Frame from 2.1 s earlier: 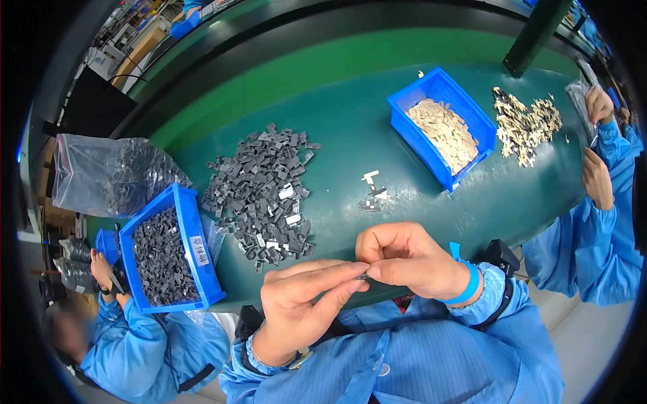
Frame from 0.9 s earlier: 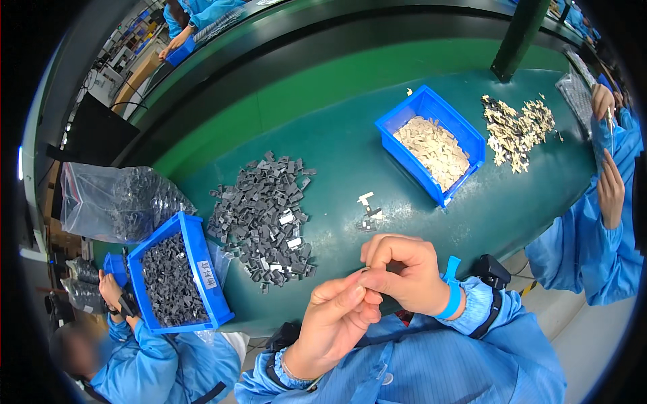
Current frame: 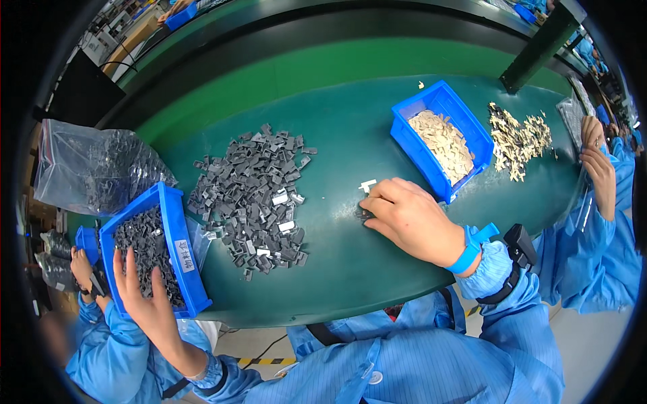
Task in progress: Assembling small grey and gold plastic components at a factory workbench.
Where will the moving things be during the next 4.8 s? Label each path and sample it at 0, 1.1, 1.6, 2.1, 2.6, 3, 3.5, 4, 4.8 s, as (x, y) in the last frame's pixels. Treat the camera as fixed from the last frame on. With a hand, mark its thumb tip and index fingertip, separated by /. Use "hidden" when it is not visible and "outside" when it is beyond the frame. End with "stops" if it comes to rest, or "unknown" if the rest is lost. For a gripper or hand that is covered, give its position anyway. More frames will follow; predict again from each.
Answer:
black and gold adhesive flex strip: (364, 214) (560, 187) (533, 200) (477, 222) (366, 254) (373, 253) (364, 259) (378, 266) (372, 246)
left hand: (144, 271)/(126, 249) (313, 254)/(312, 229) (310, 223)/(343, 224) (355, 240)/(367, 234) (367, 263)/(376, 247) (371, 268)/(380, 257) (363, 268)/(371, 252) (366, 277)/(377, 269) (360, 257)/(381, 248)
right hand: (375, 223)/(369, 207) (341, 224)/(347, 215) (349, 242)/(348, 239) (386, 249)/(380, 227) (381, 247)/(378, 238) (382, 254)/(379, 243) (377, 263)/(373, 248) (413, 208)/(409, 202) (385, 261)/(382, 241)

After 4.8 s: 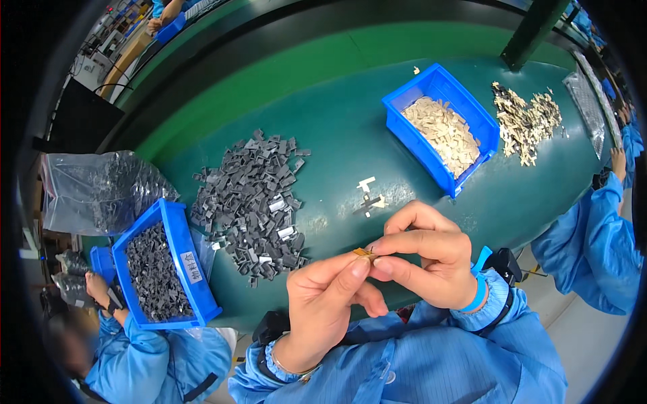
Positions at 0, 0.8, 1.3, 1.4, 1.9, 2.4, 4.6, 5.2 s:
black and gold adhesive flex strip: (363, 254) (358, 261) (300, 266) (300, 264) (346, 274) (362, 251) stops
left hand: (352, 266)/(375, 254) (352, 273)/(352, 257) (298, 276)/(292, 262) (296, 272)/(288, 257) (321, 286)/(338, 283) (340, 277)/(341, 262) (358, 280)/(358, 251) (360, 280)/(355, 251)
right hand: (379, 268)/(374, 248) (365, 269)/(358, 259) (478, 122)/(476, 120) (474, 117)/(473, 118) (375, 258)/(374, 250) (367, 257)/(373, 253) (379, 263)/(379, 256) (373, 264)/(378, 259)

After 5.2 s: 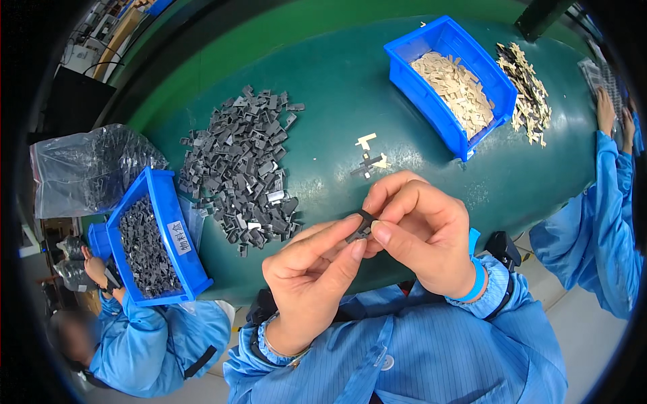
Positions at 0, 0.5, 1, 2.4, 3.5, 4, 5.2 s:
black and gold adhesive flex strip: (365, 218) (369, 222) (365, 227) (356, 231) (356, 251) (336, 269) hidden
grey plastic housing: (358, 233) (361, 236) (359, 238) (354, 238) (355, 254) (333, 272) hidden
black and gold adhesive flex strip: (367, 164) (367, 164) (367, 164) (367, 164) (367, 164) (367, 164) (357, 248)
left hand: (360, 249)/(355, 216) (363, 254)/(358, 221) (361, 254)/(357, 224) (349, 254)/(347, 214) (349, 264)/(355, 225) (292, 277)/(313, 249) (357, 264)/(370, 238)
right hand: (375, 232)/(380, 225) (372, 237)/(385, 231) (370, 238)/(384, 231) (367, 240)/(370, 239) (363, 246)/(364, 261) (358, 252)/(374, 238) (378, 249)/(368, 233)

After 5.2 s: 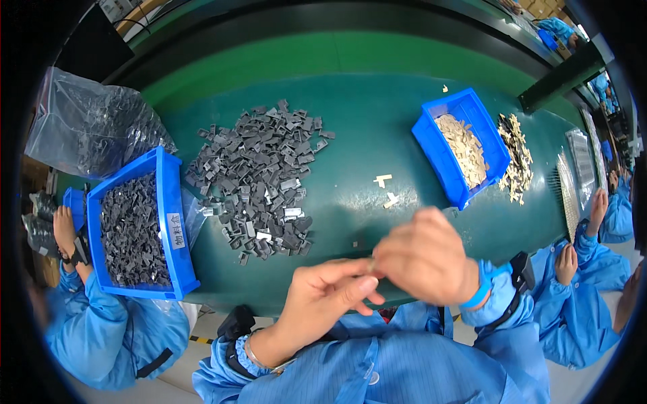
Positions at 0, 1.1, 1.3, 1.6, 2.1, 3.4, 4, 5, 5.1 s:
black and gold adhesive flex strip: (372, 268) (373, 277) (370, 279) (379, 284) (383, 264) (380, 262) (279, 268) (361, 223) (358, 224)
left hand: (369, 282)/(379, 261) (364, 284)/(373, 276) (360, 284)/(370, 279) (364, 290)/(375, 289) (369, 273)/(382, 268) (368, 274)/(372, 259) (276, 280)/(275, 278) (303, 250)/(296, 230) (306, 244)/(301, 229)
right hand: (390, 270)/(385, 256) (382, 277)/(382, 267) (385, 284)/(384, 273) (406, 257)/(407, 248) (485, 165)/(489, 161) (378, 274)/(377, 263) (495, 144)/(495, 140) (372, 229)/(373, 226) (373, 228)/(374, 225)

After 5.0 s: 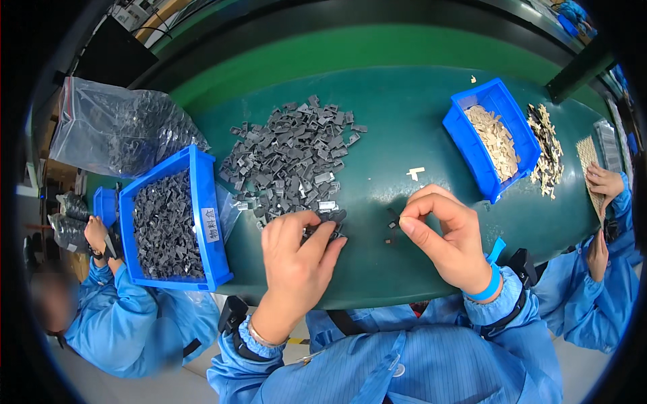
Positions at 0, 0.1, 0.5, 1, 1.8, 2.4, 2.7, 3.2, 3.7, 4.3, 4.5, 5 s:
black and gold adhesive flex strip: (394, 219) (391, 220) (384, 256) (417, 267) (411, 242) (398, 246) (396, 247) (397, 247) (397, 249) (398, 251) (398, 250) (401, 278)
grey plastic housing: (319, 231) (317, 231) (376, 262) (408, 281) (396, 258) (392, 255) (393, 255) (393, 255) (395, 258) (396, 259) (396, 258) (398, 279)
left hand: (336, 246)/(330, 226) (340, 240)/(335, 225) (361, 262)/(369, 252) (384, 285)/(403, 252) (382, 275)/(389, 246) (382, 269)/(383, 246) (381, 269)/(384, 247) unknown
right hand: (405, 225)/(405, 223) (406, 224)/(406, 221) (380, 283)/(393, 263) (392, 295)/(416, 261) (406, 272)/(421, 241) (405, 259)/(410, 252) (404, 259)/(410, 253) (400, 260)/(409, 253) (398, 261)/(409, 256) (404, 260)/(413, 255) (404, 257)/(410, 251) (416, 277)/(409, 273)

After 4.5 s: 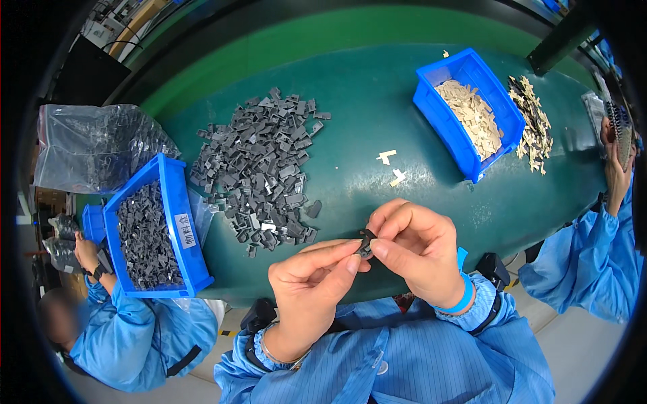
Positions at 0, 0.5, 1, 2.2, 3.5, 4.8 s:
black and gold adhesive flex strip: (367, 240) (370, 271) (372, 277) hidden hidden hidden
grey plastic housing: (365, 249) (366, 273) (370, 280) hidden hidden hidden
black and gold adhesive flex strip: (363, 232) (363, 232) (363, 232) (361, 231) (404, 276) (357, 257)
left hand: (355, 263)/(356, 241) (355, 281)/(361, 256) (368, 287)/(374, 253) (162, 271)/(144, 249) (356, 286)/(361, 265) (356, 273)/(362, 263)
right hand: (373, 247)/(380, 241) (386, 270)/(378, 265) (376, 276)/(379, 274) (378, 236)/(370, 224) (407, 283)/(403, 272) (390, 234)/(387, 232)

